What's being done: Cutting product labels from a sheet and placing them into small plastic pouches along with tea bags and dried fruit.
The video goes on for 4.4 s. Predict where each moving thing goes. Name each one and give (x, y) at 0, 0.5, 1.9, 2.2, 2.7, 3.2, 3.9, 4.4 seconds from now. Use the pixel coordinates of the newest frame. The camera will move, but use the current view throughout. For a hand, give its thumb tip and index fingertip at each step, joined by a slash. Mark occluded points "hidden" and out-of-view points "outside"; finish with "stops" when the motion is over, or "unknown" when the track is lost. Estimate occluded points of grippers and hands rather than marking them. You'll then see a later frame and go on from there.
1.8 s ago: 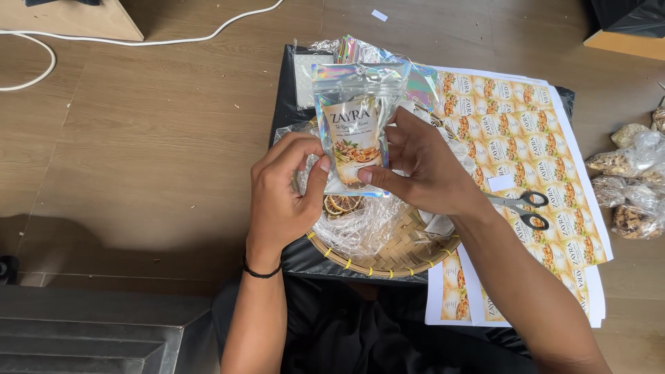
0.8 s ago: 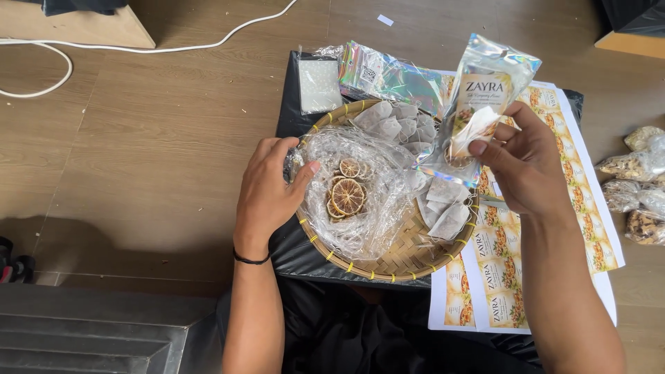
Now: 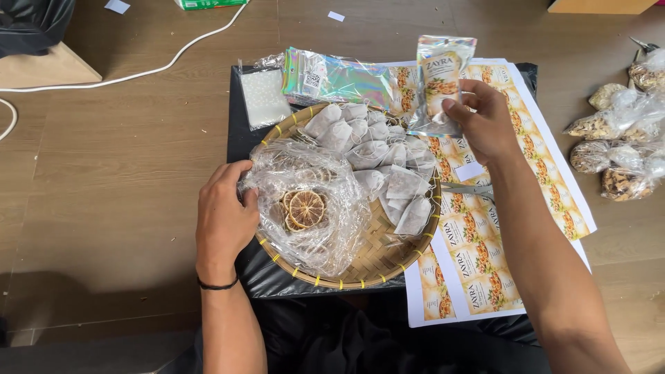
holographic pouch with ZAYRA label: (441, 86) (422, 93) (420, 94) (419, 95) (418, 90) (371, 59) (283, 94) (276, 120)
clear plastic bag of dried citrus slices: (306, 207) (308, 206) (306, 206) (306, 207) (307, 206) (316, 213) (318, 223) (315, 222)
left hand: (251, 190)/(250, 163) (253, 188)/(252, 163) (251, 187)/(252, 160) (249, 185)/(251, 162) (274, 180)/(266, 167) (265, 198)/(280, 177) (239, 217)/(275, 206) (241, 204)/(270, 204)
right hand: (440, 101)/(446, 85) (443, 94)/(449, 87) (424, 114)/(439, 99) (427, 111)/(444, 98) (412, 99)/(443, 72) (369, 92)/(379, 60) (284, 119)/(296, 87) (281, 142)/(295, 121)

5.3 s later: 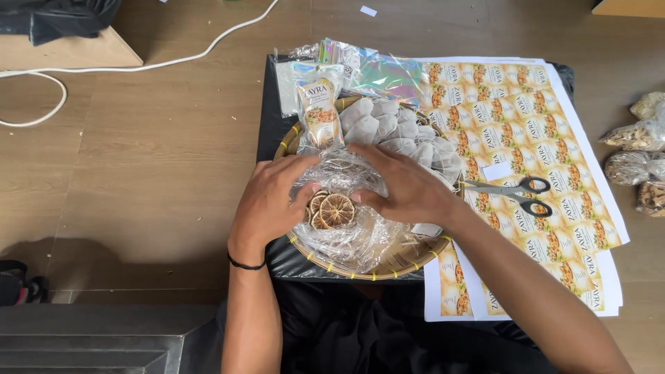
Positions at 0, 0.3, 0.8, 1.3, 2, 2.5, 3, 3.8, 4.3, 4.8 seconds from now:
clear plastic bag of dried citrus slices: (341, 209) (341, 216) (340, 224) (354, 227) (357, 228) (349, 230) (342, 229) (336, 235) (347, 226) (354, 216)
left hand: (312, 187)/(325, 160) (300, 180)/(305, 189) (343, 108)/(294, 78) (334, 119)/(286, 96) (321, 207)/(339, 186) (308, 213)/(334, 207) (303, 248)/(325, 201) (304, 255)/(322, 202) (344, 246)/(332, 200) (348, 257)/(338, 187)
right hand: (358, 193)/(344, 143) (358, 184)/(340, 163) (355, 204)/(341, 187) (369, 210)/(358, 173) (398, 213)/(383, 198) (381, 219)/(371, 209) (381, 229)/(355, 201) (390, 268)/(346, 190) (375, 226)/(345, 201) (390, 223)/(353, 173)

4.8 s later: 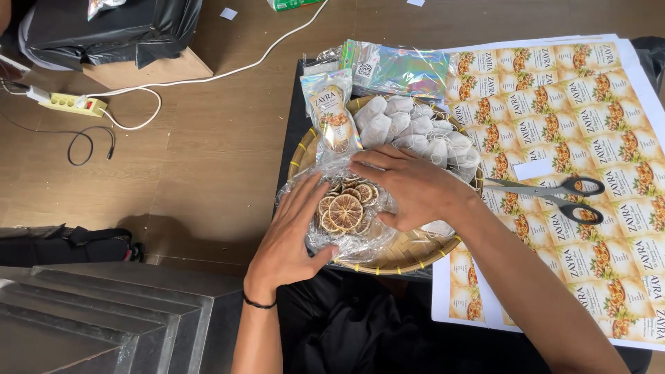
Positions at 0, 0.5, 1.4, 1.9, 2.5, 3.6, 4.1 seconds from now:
holographic pouch with ZAYRA label: (331, 113) (331, 113) (331, 113) (331, 113) (333, 116) (319, 120) (319, 120)
left hand: (337, 247)/(330, 182) (319, 202)/(308, 165) (298, 186)/(318, 166) (312, 182)/(313, 159) (337, 125)/(302, 94) (316, 234)/(309, 226) (267, 210)/(265, 197)
right hand: (385, 218)/(353, 170) (385, 223)/(354, 166) (397, 210)/(356, 164) (375, 202)/(355, 166) (380, 206)/(367, 189) (488, 205)/(487, 188) (460, 211)/(456, 195)

